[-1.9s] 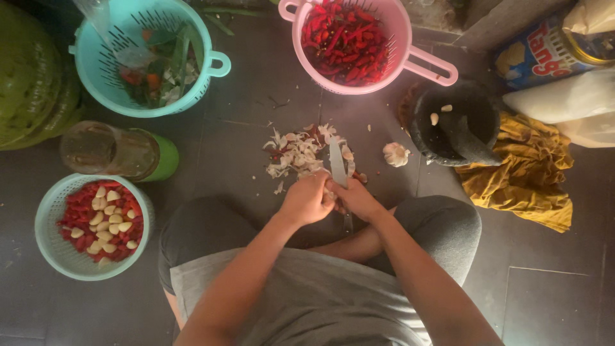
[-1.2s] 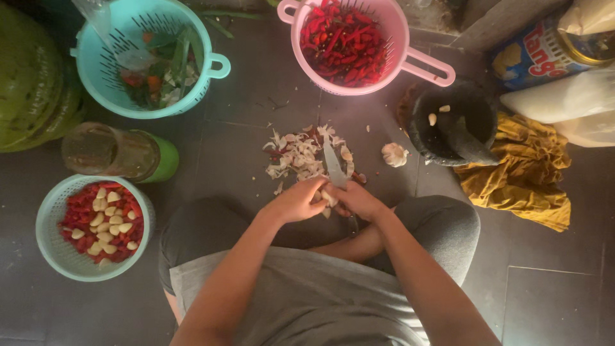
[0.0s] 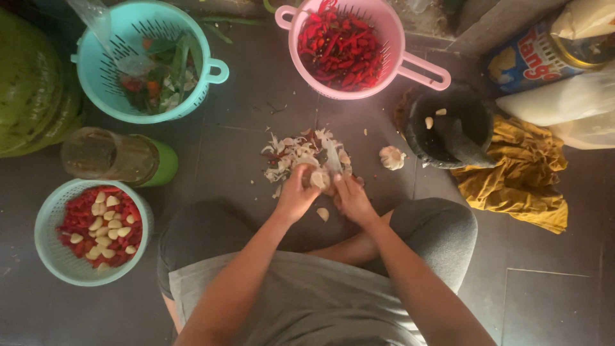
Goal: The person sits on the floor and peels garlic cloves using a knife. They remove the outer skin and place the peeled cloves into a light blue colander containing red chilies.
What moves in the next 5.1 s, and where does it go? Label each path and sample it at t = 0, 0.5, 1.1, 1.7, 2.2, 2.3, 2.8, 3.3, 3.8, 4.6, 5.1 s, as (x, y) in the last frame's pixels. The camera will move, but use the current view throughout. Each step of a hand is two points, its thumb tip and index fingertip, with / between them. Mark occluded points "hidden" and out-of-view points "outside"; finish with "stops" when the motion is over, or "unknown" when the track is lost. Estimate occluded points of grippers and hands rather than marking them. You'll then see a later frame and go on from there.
kitchen knife: (335, 167) (331, 169) (331, 168) (325, 175) (326, 174) (325, 173) (329, 167) (334, 163) (331, 161) (340, 164) (332, 178)
partial garlic bulb: (320, 180) (318, 178) (319, 181) (309, 172) (309, 168) (309, 169) (315, 172) (319, 174) (314, 173) (330, 178) (335, 174)
left hand: (319, 188)/(313, 170) (325, 185)/(317, 175) (325, 189)/(320, 179) (310, 179)/(307, 170) (319, 181)/(312, 176) (322, 182)/(314, 178) (326, 184)/(319, 180) (330, 190)/(322, 182) (323, 187)/(315, 181) (307, 183)/(311, 170) (296, 176)/(304, 172)
right hand: (335, 178)/(327, 179) (333, 181)/(331, 172) (332, 180)/(329, 180) (329, 183)/(331, 162) (326, 184)/(327, 163) (328, 183)/(327, 167) (332, 182)/(331, 177) (335, 178)/(335, 182) (331, 178)/(331, 179) (338, 176)/(337, 168) (323, 189)/(323, 185)

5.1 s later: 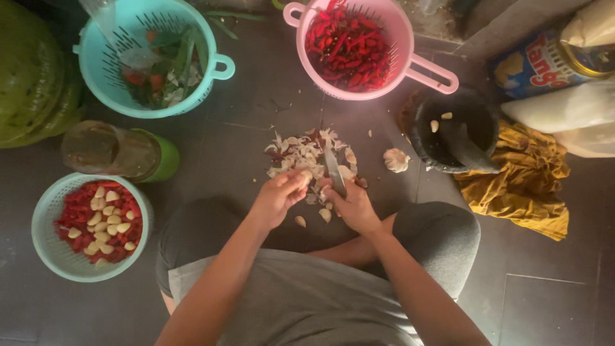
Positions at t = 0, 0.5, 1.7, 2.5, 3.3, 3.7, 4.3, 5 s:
kitchen knife: (336, 178) (300, 187) (299, 180) (304, 179) (341, 172) (387, 155) (421, 132) (394, 148)
plump garlic clove: (304, 177) (304, 177) (297, 186) (302, 187) (291, 167) stops
left hand: (300, 176)/(308, 172) (298, 177)/(304, 175) (296, 178)/(301, 180) (297, 180)/(306, 177) (285, 168)/(291, 160) (280, 164)/(286, 161) (288, 171)/(290, 160) (282, 168)/(286, 161)
right hand: (327, 189)/(326, 185) (312, 201)/(311, 169) (310, 191)/(307, 170) (312, 193)/(309, 172) (344, 171)/(331, 168) (393, 173)/(392, 167) (423, 146)/(418, 132) (402, 172)/(404, 147)

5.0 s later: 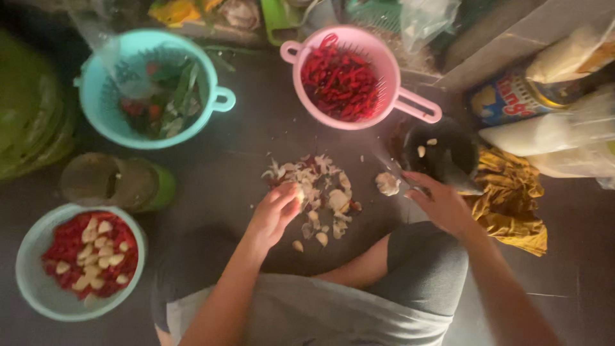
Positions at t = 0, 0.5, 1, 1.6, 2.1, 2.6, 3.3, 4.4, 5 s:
kitchen knife: (398, 173) (308, 208) (301, 205) (337, 201) (297, 209) (332, 190) (312, 198) (330, 195) (352, 184)
plump garlic clove: (298, 194) (302, 194) (301, 196) (304, 206) (299, 195) (300, 195) (302, 196) (283, 194) (235, 182)
slim garlic clove: (298, 246) (298, 246) (298, 246) (298, 246) (298, 246) (298, 246) (298, 246) (298, 246) (305, 231)
left hand: (291, 193)/(294, 186) (292, 195)/(301, 187) (291, 194)/(305, 187) (302, 203)/(310, 192) (293, 194)/(300, 186) (296, 196)/(301, 186) (296, 194)/(302, 185) (278, 195)/(277, 180) (303, 236)/(309, 230)
right hand: (407, 196)/(407, 172) (320, 229)/(317, 195) (314, 225)/(312, 196) (337, 201)/(328, 197) (311, 225)/(308, 198) (332, 198)/(332, 181) (317, 212)/(310, 196) (334, 209)/(330, 188) (356, 195)/(351, 180)

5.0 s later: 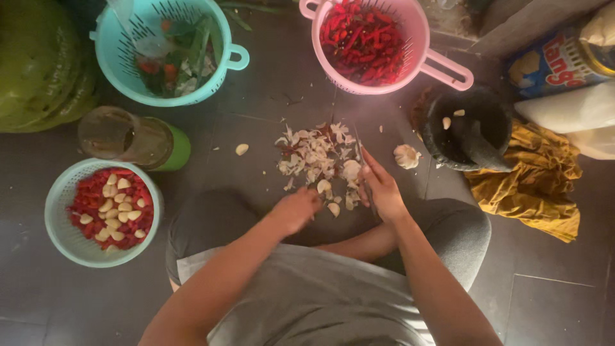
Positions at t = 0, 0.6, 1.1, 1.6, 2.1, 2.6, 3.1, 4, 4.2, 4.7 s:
kitchen knife: (362, 159) (311, 192) (312, 185) (307, 185) (310, 174) (306, 180) (332, 171) (329, 175) (330, 174) (353, 161)
slim garlic clove: (311, 202) (316, 187) (306, 171) (303, 169) (306, 169) (308, 168) (313, 174) (315, 181) stops
left hand: (309, 210)/(315, 204) (302, 181)/(314, 175) (304, 181)/(312, 170) (299, 173)/(307, 168) (307, 178)/(311, 173) (301, 176)/(308, 166) (308, 175)/(316, 168) (319, 183)/(316, 177) (320, 182)/(317, 176) (319, 187)/(322, 175)
right hand: (365, 170)/(362, 154) (320, 213)/(323, 176) (322, 204)/(321, 173) (318, 204)/(313, 170) (320, 190)/(322, 165) (317, 199)/(316, 169) (332, 181)/(327, 164) (340, 190)/(332, 177) (340, 190)/(332, 178) (360, 177)/(355, 161)

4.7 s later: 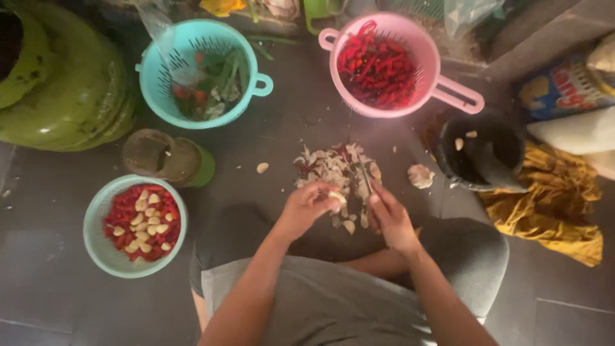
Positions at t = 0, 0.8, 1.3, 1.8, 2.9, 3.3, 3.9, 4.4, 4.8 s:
kitchen knife: (368, 183) (358, 187) (357, 183) (338, 193) (336, 200) (337, 199) (347, 193) (348, 192) (341, 196)
slim garlic clove: (337, 198) (326, 186) (327, 187) (326, 192) (338, 194) (337, 191) (343, 200) (342, 201) (338, 203)
left hand: (336, 205)/(339, 194) (334, 191)/(336, 179) (334, 192)/(333, 180) (335, 193)/(332, 187) (336, 202)/(341, 189) (338, 204)/(341, 193) (338, 204)/(340, 192) (337, 206)/(341, 197) (338, 200)/(341, 196)
right hand: (375, 198)/(370, 183) (356, 198)/(355, 181) (360, 197)/(353, 186) (342, 206)/(337, 181) (347, 216)/(345, 187) (352, 216)/(348, 193) (357, 211)/(354, 188) (357, 210)/(352, 191) (353, 213)/(350, 193)

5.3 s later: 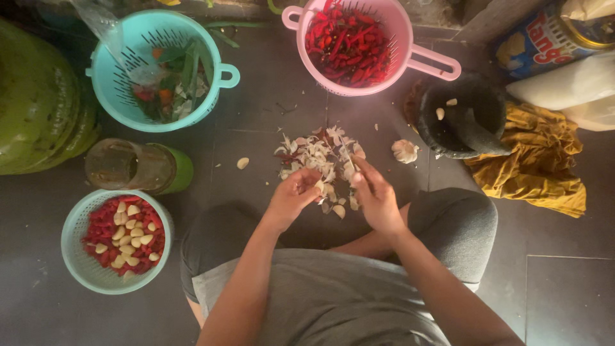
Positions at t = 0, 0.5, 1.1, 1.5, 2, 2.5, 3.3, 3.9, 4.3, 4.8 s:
kitchen knife: (352, 163) (344, 170) (317, 197) (311, 190) (361, 163) (361, 165) (315, 195) (314, 183) (337, 171) (352, 172)
slim garlic clove: (319, 186) (323, 186) (308, 175) (312, 178) (240, 159) (228, 155) stops
pale garlic clove: hidden hidden (326, 189) (326, 189) (326, 189) (322, 187) (316, 183) (317, 179) (323, 184) (332, 185)
left hand: (320, 188)/(322, 178) (318, 187)/(325, 179) (305, 174)/(314, 170) (305, 177)/(314, 176) (242, 159)/(240, 155) (326, 195)/(330, 188) (308, 176)/(310, 180) (309, 179)/(314, 179) (319, 180)/(321, 179) (310, 174)/(314, 183)
right hand: (352, 180)/(350, 162) (347, 181)/(342, 165) (329, 209)/(335, 178) (326, 206)/(322, 179) (366, 173)/(360, 164) (366, 165)/(356, 166) (327, 210)/(325, 180) (329, 199)/(324, 177) (327, 190)/(331, 186) (337, 187)/(333, 184)

